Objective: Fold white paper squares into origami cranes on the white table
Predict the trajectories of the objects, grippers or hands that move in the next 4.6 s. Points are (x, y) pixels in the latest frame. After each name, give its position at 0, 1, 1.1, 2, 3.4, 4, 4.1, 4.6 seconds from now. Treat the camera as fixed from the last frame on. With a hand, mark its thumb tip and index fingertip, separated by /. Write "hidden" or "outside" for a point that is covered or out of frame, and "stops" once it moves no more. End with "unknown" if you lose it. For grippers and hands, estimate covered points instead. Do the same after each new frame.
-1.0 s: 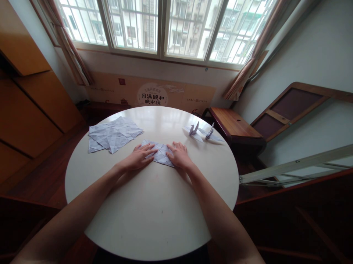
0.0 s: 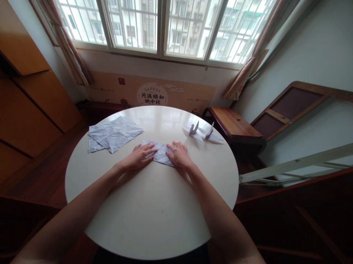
folded white paper sheet: (161, 153) (161, 153) (161, 153) (161, 153) (162, 153) (156, 147) (156, 147) (158, 150)
left hand: (154, 157)/(158, 150) (154, 157)/(158, 150) (154, 157)/(158, 150) (154, 157)/(158, 150) (158, 161)/(163, 154) (156, 156)/(158, 155) (155, 156)/(158, 156) (157, 160)/(155, 163)

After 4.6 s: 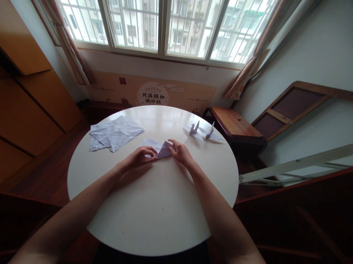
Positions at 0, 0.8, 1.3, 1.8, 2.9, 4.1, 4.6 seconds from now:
left hand: (158, 159)/(156, 162) (157, 160)/(159, 159) (157, 160)/(160, 158) stops
right hand: (170, 148)/(167, 140) (165, 151)/(163, 147) stops

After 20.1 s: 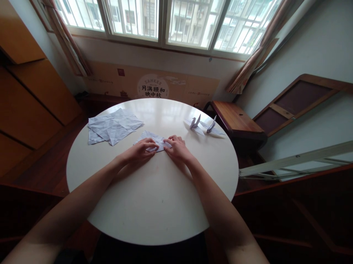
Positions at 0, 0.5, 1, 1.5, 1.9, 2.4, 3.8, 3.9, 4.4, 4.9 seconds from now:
folded white paper sheet: (157, 142) (156, 141) (156, 141) (157, 141) (156, 141) (156, 140) (165, 148) (165, 146) (160, 140) (161, 140)
left hand: (157, 152)/(161, 149) (154, 151)/(159, 148) (155, 151)/(159, 148) (155, 151)/(158, 149) (155, 151)/(157, 151) (154, 150)/(156, 148) (155, 150)/(160, 148) (155, 151)/(161, 149) (154, 147)/(155, 141) (157, 151)/(160, 143)
right hand: (164, 147)/(163, 141) (163, 148)/(160, 146) (168, 142)/(167, 147) (170, 141)/(171, 147) (164, 147)/(165, 150) (165, 149)/(165, 149) (171, 142)/(167, 138) (172, 141)/(167, 136) (162, 149)/(163, 139) (162, 149)/(163, 140)

